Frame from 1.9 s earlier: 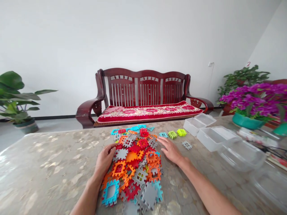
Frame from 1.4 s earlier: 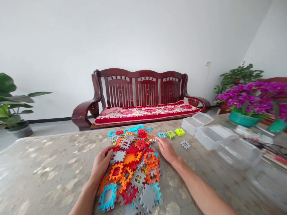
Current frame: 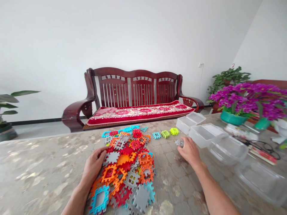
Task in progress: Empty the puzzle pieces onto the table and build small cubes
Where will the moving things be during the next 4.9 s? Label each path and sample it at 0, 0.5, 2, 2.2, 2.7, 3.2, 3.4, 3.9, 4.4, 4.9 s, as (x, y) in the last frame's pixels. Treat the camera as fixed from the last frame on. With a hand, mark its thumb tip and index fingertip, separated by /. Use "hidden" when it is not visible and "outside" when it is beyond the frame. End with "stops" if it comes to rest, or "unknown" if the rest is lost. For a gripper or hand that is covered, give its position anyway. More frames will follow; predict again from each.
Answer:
lime green puzzle piece: (165, 134) (165, 134) (165, 134) (165, 134) (165, 134) (165, 134) (165, 133) (170, 129) (174, 129) (173, 129)
right hand: (181, 146)/(181, 139) (181, 145)/(183, 139) (180, 143)/(180, 136) (180, 142)/(180, 136) (176, 142)/(175, 137) (166, 137)/(168, 129) (166, 137)/(168, 130) (171, 133)/(174, 127) (176, 132)/(179, 128) (173, 133)/(176, 128)

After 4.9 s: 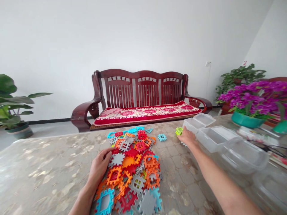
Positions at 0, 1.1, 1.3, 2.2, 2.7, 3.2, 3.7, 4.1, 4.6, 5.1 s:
solid gray puzzle piece: hidden hidden hidden hidden (154, 165) (154, 165) (154, 165) (153, 163) (181, 142) (180, 142)
orange window puzzle piece: hidden hidden hidden (151, 177) (162, 159) hidden hidden hidden (161, 161) (161, 161)
solid light blue puzzle piece: (157, 199) (157, 199) (157, 199) (157, 199) (164, 175) stops
right hand: (179, 135)/(183, 130) (184, 145)/(185, 137) (181, 144)/(182, 139) (155, 169)/(150, 155) (167, 154)/(163, 143) (161, 158)/(158, 149) (155, 173)/(150, 154) (159, 170)/(152, 155) (182, 145)/(185, 135) (182, 145)/(186, 135)

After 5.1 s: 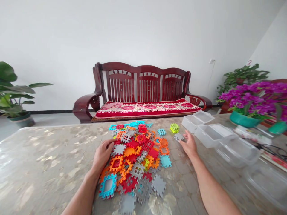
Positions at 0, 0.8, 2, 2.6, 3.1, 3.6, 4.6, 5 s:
solid orange puzzle piece: (164, 142) (164, 141) (170, 138) (170, 139) (169, 140) hidden hidden hidden
orange window puzzle piece: (164, 150) (164, 150) (164, 150) (164, 150) (164, 150) (162, 144) (168, 140) (168, 141)
right hand: (180, 140)/(185, 131) (164, 144)/(165, 135) (177, 141)/(173, 138) (176, 142)/(171, 138) (171, 143)/(168, 139) (164, 146)/(160, 138) (175, 145)/(168, 136) (174, 145)/(170, 137)

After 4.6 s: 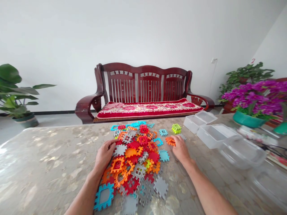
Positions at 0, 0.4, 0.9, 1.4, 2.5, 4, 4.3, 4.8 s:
orange frame puzzle piece: (152, 146) (152, 146) (152, 146) (152, 146) (153, 146) (167, 140) stops
right hand: (177, 146)/(170, 137) (176, 146)/(172, 138) (172, 146)/(172, 137) (170, 141)/(171, 132) (155, 150)/(152, 141) (166, 144)/(167, 135) (167, 143)/(167, 136) (167, 142)/(168, 134)

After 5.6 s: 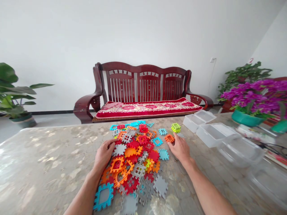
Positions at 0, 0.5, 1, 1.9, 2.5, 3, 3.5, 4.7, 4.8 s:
blue frame puzzle piece: (157, 142) (157, 142) (157, 142) (157, 142) (155, 140) (155, 140) (161, 144) (162, 150) (162, 150)
solid light blue puzzle piece: (164, 154) (164, 154) (163, 154) (162, 147) hidden hidden (163, 152) stops
right hand: (170, 142)/(174, 133) (169, 142)/(173, 134) (165, 150)/(161, 144) (165, 145)/(161, 139) (156, 144)/(157, 135) (156, 140)/(153, 136) (164, 144)/(159, 142) (165, 156)/(159, 142) (165, 156)/(159, 142)

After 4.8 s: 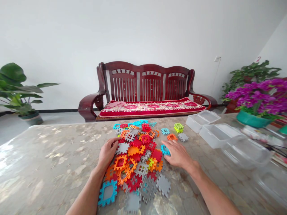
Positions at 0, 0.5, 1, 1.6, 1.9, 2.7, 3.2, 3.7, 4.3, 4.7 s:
blue frame puzzle piece: (165, 149) (167, 152) (168, 132) (165, 129) stops
solid light blue puzzle piece: (166, 152) (167, 153) (168, 133) (165, 131) (166, 131) hidden hidden hidden hidden hidden
gray window puzzle piece: hidden hidden hidden (152, 134) (152, 134) (152, 134) (158, 132) (171, 152) stops
right hand: (168, 155)/(162, 142) (171, 156)/(163, 144) (171, 136)/(167, 124) (168, 131)/(162, 121) (169, 132)/(162, 121) (157, 137)/(154, 134) (162, 135)/(161, 136) (173, 148)/(173, 147) (174, 157)/(171, 148) (176, 157)/(172, 149)

